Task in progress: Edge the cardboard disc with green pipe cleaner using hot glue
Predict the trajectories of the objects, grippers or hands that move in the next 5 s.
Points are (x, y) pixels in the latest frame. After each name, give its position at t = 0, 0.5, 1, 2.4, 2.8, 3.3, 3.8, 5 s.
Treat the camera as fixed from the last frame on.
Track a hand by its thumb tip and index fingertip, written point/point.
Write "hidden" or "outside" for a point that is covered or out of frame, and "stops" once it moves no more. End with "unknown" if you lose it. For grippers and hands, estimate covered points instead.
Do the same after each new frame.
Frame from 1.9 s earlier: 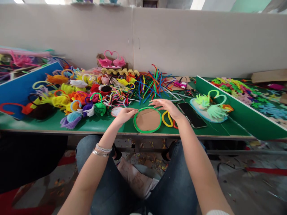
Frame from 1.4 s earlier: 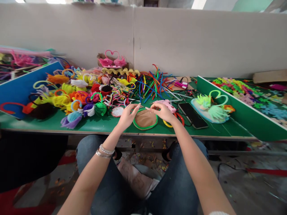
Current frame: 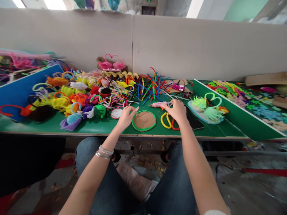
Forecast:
pink hot glue gun: (161, 105) (161, 106) (171, 97) (152, 107) (152, 106) stops
left hand: (138, 109)/(136, 114) (138, 112)/(138, 114) (137, 114)/(133, 108) (151, 132)/(147, 119) (149, 131)/(146, 120) (150, 131)/(146, 120) (151, 130)/(146, 119) (147, 132)/(145, 123)
right hand: (164, 104)/(170, 104) (160, 109)/(166, 107) (167, 101)/(171, 103) (155, 113)/(158, 107) (156, 112)/(158, 107) (158, 112)/(159, 107) stops

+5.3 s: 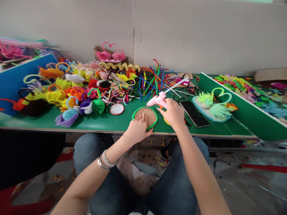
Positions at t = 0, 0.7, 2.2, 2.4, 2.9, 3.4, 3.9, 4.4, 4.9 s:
left hand: (151, 129)/(147, 116) (153, 127)/(147, 116) (153, 127)/(147, 116) (153, 127)/(148, 116) (153, 127)/(148, 116) (153, 127)/(148, 116) (147, 132)/(148, 118) (147, 131)/(148, 119) (144, 132)/(147, 119)
right hand: (160, 108)/(164, 103) (158, 109)/(161, 103) (162, 108)/(162, 103) (163, 107)/(163, 103) (166, 107)/(165, 103) (169, 107)/(168, 103) (165, 107)/(168, 103) (163, 108)/(165, 103) (166, 107)/(166, 102)

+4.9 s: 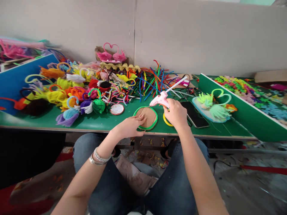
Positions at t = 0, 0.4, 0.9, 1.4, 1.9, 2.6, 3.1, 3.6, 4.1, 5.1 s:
left hand: (143, 132)/(147, 119) (144, 131)/(147, 118) (149, 128)/(147, 117) stops

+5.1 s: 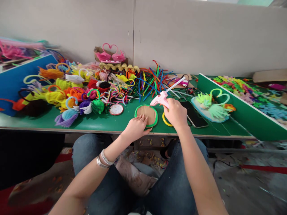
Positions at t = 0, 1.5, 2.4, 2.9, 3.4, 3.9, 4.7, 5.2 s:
pink hot glue gun: (161, 100) (164, 101) stops
right hand: (166, 106)/(167, 104) (168, 108)/(170, 105) (173, 110)/(172, 106) (169, 108)/(169, 104) stops

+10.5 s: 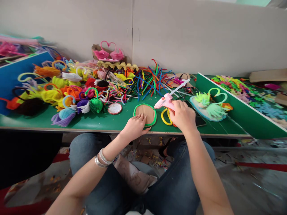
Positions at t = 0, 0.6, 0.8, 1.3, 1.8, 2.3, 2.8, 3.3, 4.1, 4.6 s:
pink hot glue gun: (165, 102) (166, 104) (167, 104) (167, 102) (163, 101) (164, 101) (161, 99) stops
left hand: (149, 127)/(146, 116) (149, 128)/(146, 117) (148, 128)/(147, 117) (146, 127)/(145, 119) (152, 121)/(144, 117) (146, 123)/(144, 115) (148, 123)/(144, 118) stops
right hand: (172, 110)/(171, 105) (176, 110)/(173, 107) (175, 110)/(173, 107) (169, 111)/(174, 104) (164, 109)/(170, 103) (166, 107)/(171, 102) (165, 106)/(167, 101) (164, 105)/(164, 100) (169, 106)/(167, 103) (163, 105)/(165, 101)

